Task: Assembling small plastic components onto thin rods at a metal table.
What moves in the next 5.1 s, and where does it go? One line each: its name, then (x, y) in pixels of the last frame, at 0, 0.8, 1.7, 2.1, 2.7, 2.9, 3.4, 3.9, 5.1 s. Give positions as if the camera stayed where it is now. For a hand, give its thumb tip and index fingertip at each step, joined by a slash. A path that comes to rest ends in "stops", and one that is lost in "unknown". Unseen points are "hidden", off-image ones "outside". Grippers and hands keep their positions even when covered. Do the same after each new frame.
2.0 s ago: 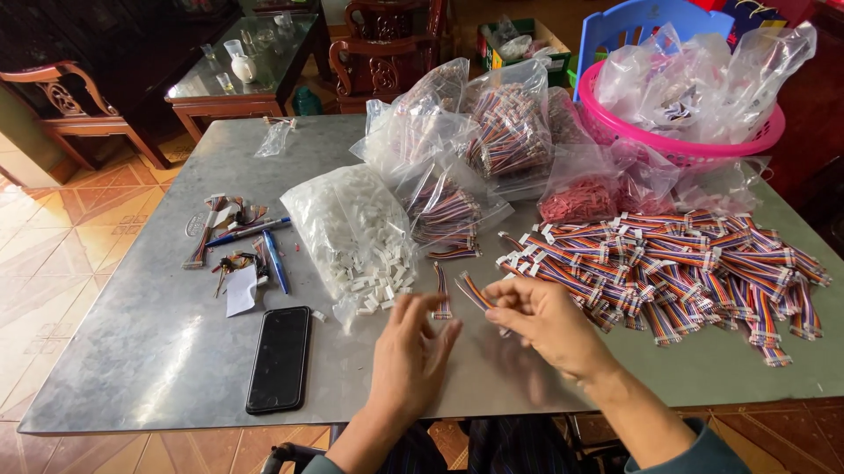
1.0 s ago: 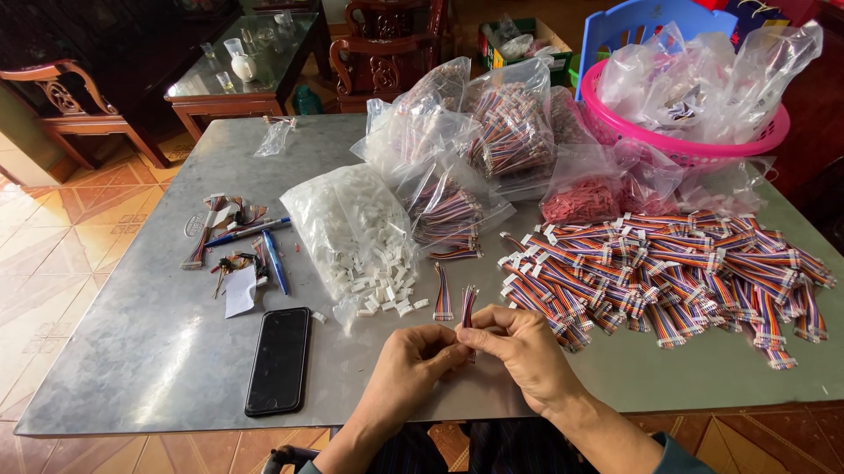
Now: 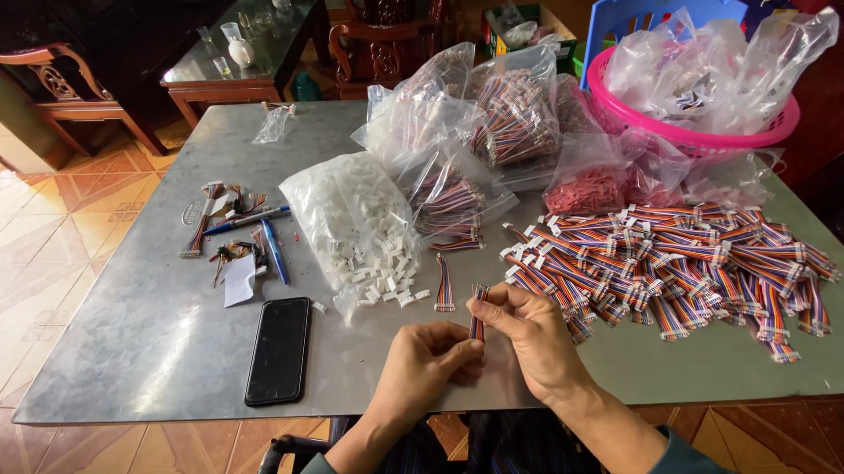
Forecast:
multicolored ribbon cable: (477, 320) (471, 308) (468, 343) (472, 353) (480, 345) (471, 334) (495, 307) stops
small white plastic connector: hidden hidden hidden hidden hidden hidden (407, 297) (454, 301) (459, 303)
left hand: (480, 342)/(482, 351) (470, 335)/(477, 335) (460, 320)/(459, 320) (467, 327)/(456, 329) (466, 318)/(461, 327) (453, 313)/(448, 333) (430, 299)/(424, 284) (450, 296)/(456, 300) (454, 299)/(461, 294)
right hand: (473, 305)/(479, 312) (464, 321)/(466, 323) (453, 328)/(457, 342) (457, 334)/(460, 349) (463, 330)/(480, 352) (457, 327)/(455, 338) (471, 304)/(474, 320) (473, 308)/(467, 317) (472, 309)/(473, 323)

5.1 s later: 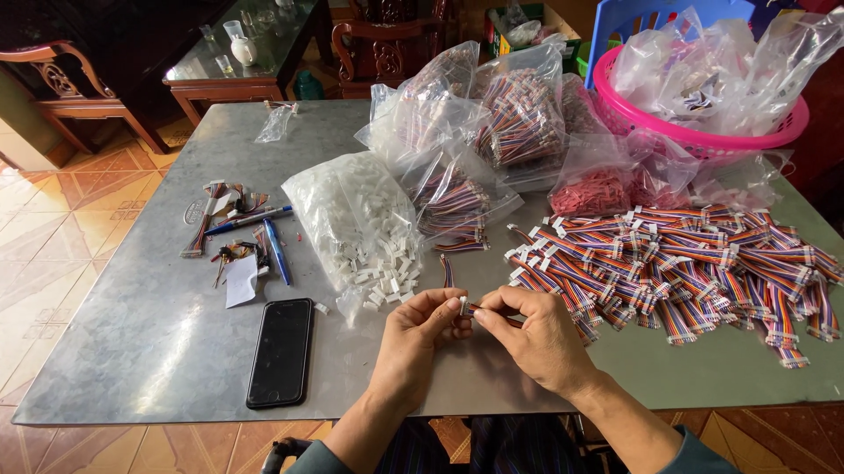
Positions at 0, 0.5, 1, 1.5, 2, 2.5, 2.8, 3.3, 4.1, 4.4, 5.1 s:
multicolored ribbon cable: (498, 316) (497, 314) (501, 315) (501, 321) (498, 319) (498, 321) (497, 321) (493, 317) (480, 320) stops
left hand: (458, 302)/(464, 297) (454, 299)/(461, 295) (457, 302)/(464, 300) (465, 315)/(469, 304) (459, 315)/(467, 304) (460, 311)/(469, 302) (458, 313)/(467, 304) (449, 292)/(461, 306) (462, 306)/(463, 327) stops

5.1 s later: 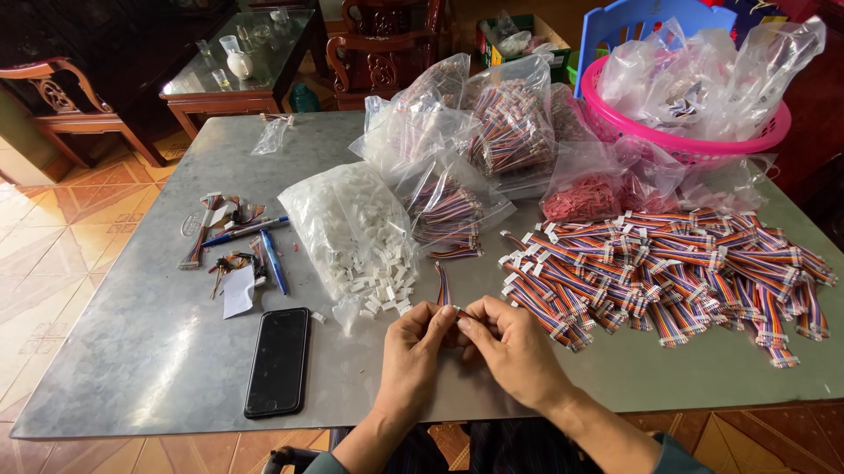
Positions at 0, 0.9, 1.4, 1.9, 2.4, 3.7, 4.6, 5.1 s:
multicolored ribbon cable: (475, 324) (474, 326) (530, 283) hidden hidden hidden hidden hidden
multicolored ribbon cable: (443, 286) (443, 286) (443, 286) (439, 292) (465, 311) (466, 359) (471, 345) (494, 313)
left hand: (451, 309)/(453, 332) (452, 309)/(449, 331) (462, 330)/(462, 310) (430, 319)/(440, 302) (463, 333)/(437, 328) (463, 331)/(457, 334) (450, 324)/(447, 333) (410, 318)/(403, 318)
right hand: (459, 322)/(462, 335) (466, 321)/(469, 337) (524, 277)/(534, 292) (469, 322)/(467, 324) (455, 335)/(452, 332) (456, 341)/(456, 354) (452, 333)/(454, 343) (480, 308)/(480, 324)

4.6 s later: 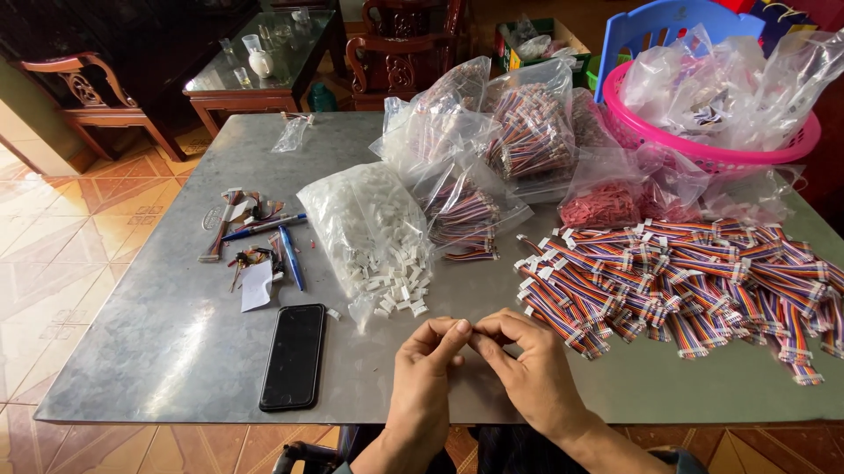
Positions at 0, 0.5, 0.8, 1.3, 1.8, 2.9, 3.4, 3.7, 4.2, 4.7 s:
multicolored ribbon cable: (488, 348) (511, 316) (507, 319) (514, 315) (508, 319) (505, 323) stops
left hand: (466, 326)/(463, 335) (425, 318)/(418, 317) (430, 315)/(424, 315) (468, 318)/(470, 317) (460, 306)/(471, 292) (465, 308)/(477, 303) (470, 312)/(480, 309) (470, 321)/(483, 310) stops
right hand: (468, 335)/(470, 345) (496, 311)/(496, 326) (489, 315)/(492, 331) (495, 313)/(498, 329) (490, 315)/(483, 321) (485, 319)/(487, 333) (487, 324)/(496, 347) (491, 327)/(497, 345) (486, 325)/(493, 344) (486, 323)/(487, 336)

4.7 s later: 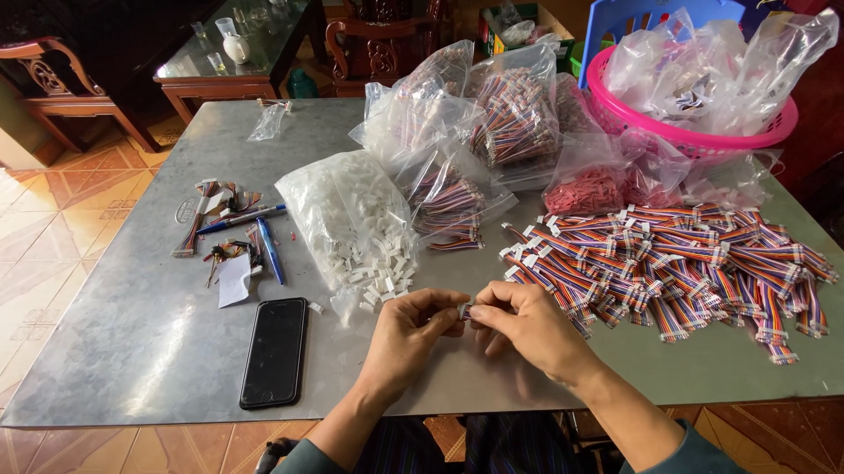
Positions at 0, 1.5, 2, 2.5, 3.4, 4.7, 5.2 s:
multicolored ribbon cable: (455, 246) (455, 246) (455, 246) (455, 246) (439, 274) (477, 338) (482, 363)
left hand: (457, 312)/(468, 302) (448, 299)/(461, 289) (456, 304)/(458, 324) (454, 300)/(452, 325) (437, 295)/(441, 292) (475, 367)/(477, 379) (471, 342)/(464, 327)
right hand: (470, 311)/(471, 324) (466, 311)/(469, 326) (463, 313)/(464, 328) (463, 316)/(467, 329) (457, 280)/(451, 282) (464, 351)/(464, 354) (458, 344)/(470, 362)

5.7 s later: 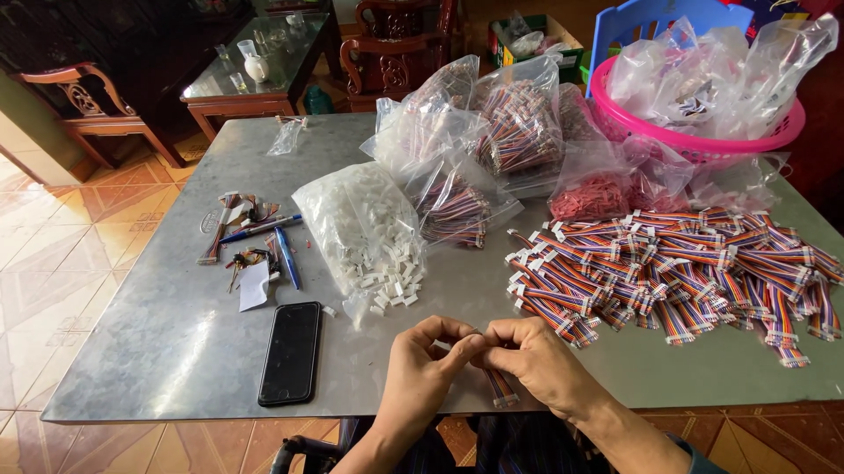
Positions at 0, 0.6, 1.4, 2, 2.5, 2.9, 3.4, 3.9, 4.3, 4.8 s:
multicolored ribbon cable: (493, 374) (504, 320) (502, 319) (502, 315) (495, 318) (496, 319) (494, 323) (493, 323) (492, 323) (501, 325)
left hand: (483, 338)/(477, 344) (425, 314)/(417, 297) (457, 315)/(453, 323) (456, 308)/(464, 302) (455, 306)/(466, 298) (457, 307)/(470, 300) (461, 311)/(473, 306) (459, 310)/(471, 305) (460, 312)/(471, 306) (465, 324)/(474, 310)
right hand: (471, 351)/(481, 366) (488, 314)/(490, 329) (483, 313)/(480, 325) (487, 312)/(484, 324) (476, 317)/(473, 325) (477, 319)/(477, 325) (479, 318)/(486, 340) (479, 318)/(485, 337) (478, 321)/(486, 340) (489, 325)/(492, 340)

